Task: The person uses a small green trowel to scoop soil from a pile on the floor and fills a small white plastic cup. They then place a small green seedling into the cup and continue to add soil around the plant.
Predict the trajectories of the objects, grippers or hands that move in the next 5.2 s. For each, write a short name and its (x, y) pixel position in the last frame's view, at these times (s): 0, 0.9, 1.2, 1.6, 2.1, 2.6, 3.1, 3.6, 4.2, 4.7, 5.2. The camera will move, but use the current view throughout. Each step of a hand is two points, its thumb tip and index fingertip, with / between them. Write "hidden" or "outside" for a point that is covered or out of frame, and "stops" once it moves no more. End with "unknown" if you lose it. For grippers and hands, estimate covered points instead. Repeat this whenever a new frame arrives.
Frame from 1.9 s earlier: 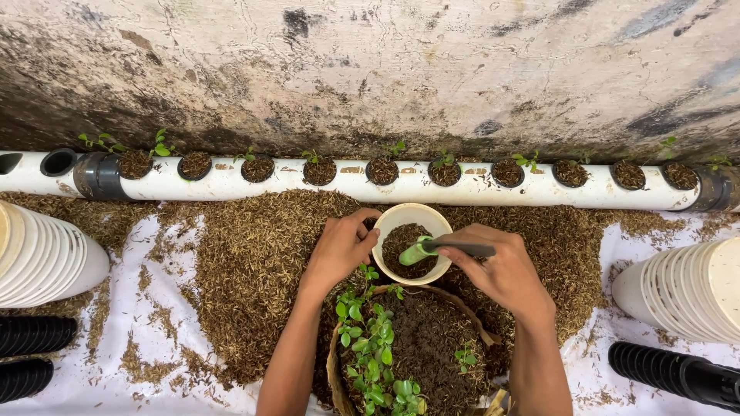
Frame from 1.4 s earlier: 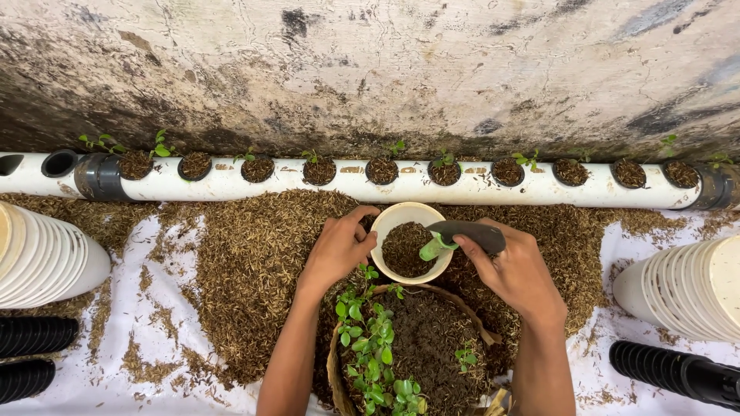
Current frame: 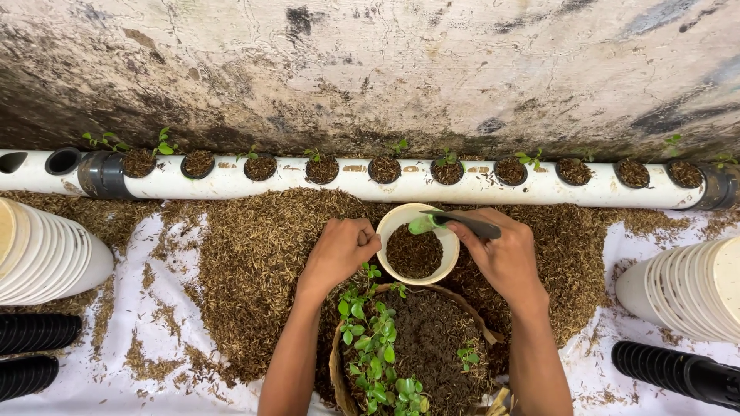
small trowel with green handle and dark blade: (447, 221) (453, 221) (458, 220) (463, 220) (465, 222) (464, 222) (463, 221) (464, 223) (463, 223) (453, 222) (441, 231)
left hand: (375, 238)/(369, 250) (376, 242)/(378, 218) (374, 231)/(375, 214) (378, 230)/(379, 217) (376, 232)/(375, 229) (374, 229)/(374, 235) (374, 234)/(373, 244) (375, 227)/(377, 236) (373, 230)/(374, 232) (380, 236)/(375, 223) (380, 237)/(383, 212)
right hand: (451, 220)/(450, 222) (456, 225)/(463, 231) (459, 222)/(468, 234) (463, 217)/(472, 232) (465, 218)/(472, 232) (462, 220)/(470, 239) (461, 217)/(475, 241) (464, 220)/(477, 240) (464, 223)/(480, 247) (457, 219)/(465, 239) (446, 233)/(446, 235)

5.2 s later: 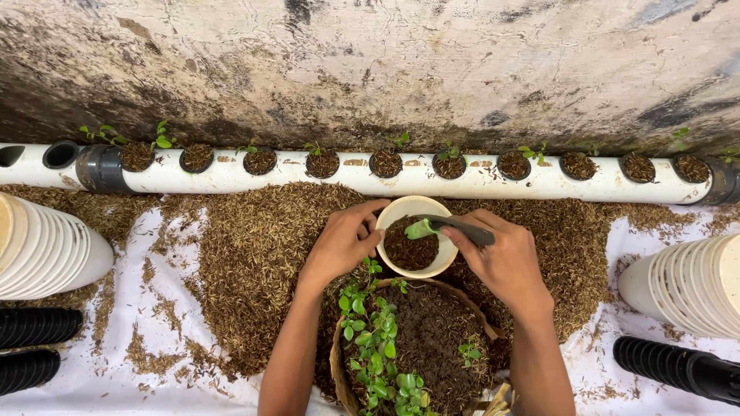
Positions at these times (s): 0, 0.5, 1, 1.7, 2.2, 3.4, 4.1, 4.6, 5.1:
small trowel with green handle and dark blade: (443, 225) (443, 226) (436, 241) (536, 236) (519, 268) (535, 240) (561, 330) (535, 291) (519, 299)
left hand: (381, 232)/(384, 207) (374, 225)/(380, 204) (375, 233)/(379, 206) (369, 238)/(382, 205) (373, 235)/(383, 205) (372, 240)/(381, 208) (371, 240)/(380, 207) (371, 239)/(380, 205) (364, 232)/(378, 201)
right hand: (448, 228)/(448, 229) (448, 226)/(448, 226) (440, 245)/(432, 235) (559, 246)/(553, 233) (544, 280)/(536, 270) (558, 261)/(566, 254) (589, 353)/(580, 343) (556, 311)/(556, 301) (545, 319)/(530, 313)

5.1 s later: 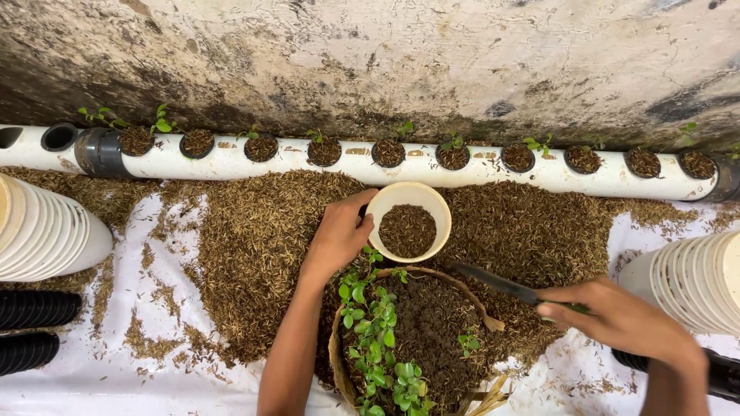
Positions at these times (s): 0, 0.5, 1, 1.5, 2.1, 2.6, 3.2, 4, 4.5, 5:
small trowel with green handle and dark blade: (520, 294) (474, 291) (524, 265) (463, 281) (460, 275) (500, 249) (468, 267) (483, 230) (548, 206) (546, 230)
small white plastic cup with soil: (408, 222) (405, 217) (404, 217) (398, 211) (396, 213) (393, 212) (390, 210) (416, 229) (423, 229) (425, 229)
left hand: (367, 223)/(382, 192) (366, 220)/(376, 189) (363, 220)/(373, 189) (354, 214)/(361, 181) (353, 216)/(360, 184) (351, 215)/(357, 185) (346, 214)/(351, 182) (378, 219)/(386, 194) (387, 218)/(397, 193) (391, 221)/(406, 190)
right hand: (547, 314)/(531, 308) (490, 310)/(486, 294) (537, 297)/(537, 285) (481, 298)/(490, 319) (469, 285)/(466, 267) (516, 282)/(504, 272) (487, 285)/(486, 298) (509, 248)/(494, 237) (555, 243)/(573, 210) (570, 259)/(566, 229)

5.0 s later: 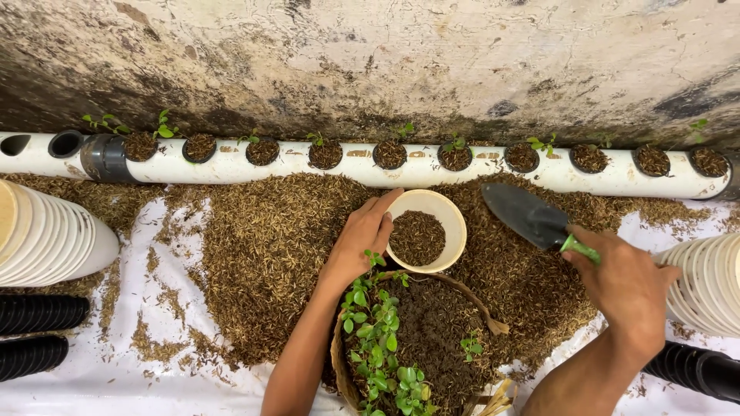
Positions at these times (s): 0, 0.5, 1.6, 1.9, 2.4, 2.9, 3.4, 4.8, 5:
small trowel with green handle and dark blade: (547, 229) (540, 230) (568, 218) (548, 215) (534, 220) (538, 220) (530, 198) (520, 201) (514, 200)
right hand: (571, 258)/(566, 228) (552, 255)/(572, 234) (575, 236)/(595, 206) (551, 231)/(563, 200) (538, 239)/(551, 211) (549, 236)/(568, 221) (541, 204)/(562, 184) (526, 211)/(534, 185) (518, 209)/(525, 182)

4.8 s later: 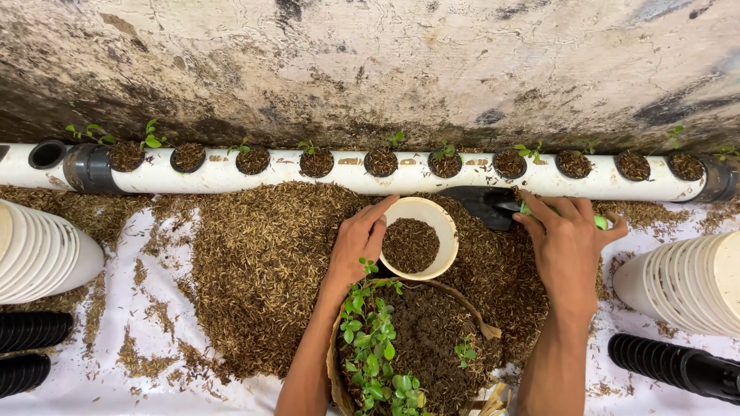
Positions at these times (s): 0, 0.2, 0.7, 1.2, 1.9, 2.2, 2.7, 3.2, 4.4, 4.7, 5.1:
small trowel with green handle and dark blade: (509, 207) (504, 206) (508, 205) (569, 193) (453, 221) (471, 222) (453, 227) (460, 224) (462, 224) (439, 231) (458, 228)
left hand: (381, 220)/(394, 197) (381, 221)/(395, 196) (381, 220)/(395, 196) (381, 220)/(393, 196) (377, 215)/(395, 195) (376, 215)/(394, 195) (378, 216)/(383, 214) (378, 218)/(382, 235) stops
right hand: (515, 216)/(522, 192) (507, 215)/(514, 188) (519, 217)/(527, 193) (548, 201)/(556, 178) (452, 224)/(449, 212) (468, 217)/(473, 223) (455, 227)/(448, 224) (462, 225)/(460, 223) (465, 222)/(466, 224) (439, 233)/(436, 229) (461, 231)/(460, 229)

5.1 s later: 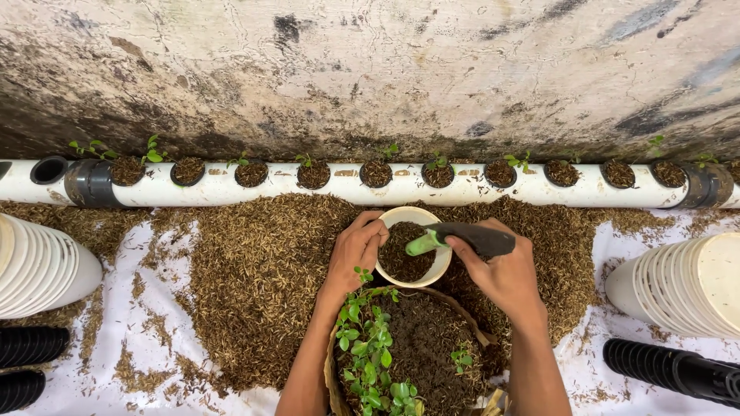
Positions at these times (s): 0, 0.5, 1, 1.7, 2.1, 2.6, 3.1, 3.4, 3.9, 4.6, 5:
small trowel with green handle and dark blade: (451, 237) (445, 241) (445, 237) (453, 238) (441, 246) (575, 242) (526, 239) (537, 225) (521, 222) (488, 222) (503, 211)
left hand: (374, 226)/(381, 246) (373, 227)/(380, 246) (372, 226)/(391, 212) stops
right hand: (454, 239)/(454, 238) (445, 241)/(446, 247) (446, 234)/(446, 237) (451, 234)/(457, 242) (442, 253)/(434, 244) (590, 267)/(606, 249) (537, 255)/(560, 232) (549, 231)/(560, 218) (525, 231)/(542, 214) (500, 234)/(517, 214) (507, 211)/(518, 198)

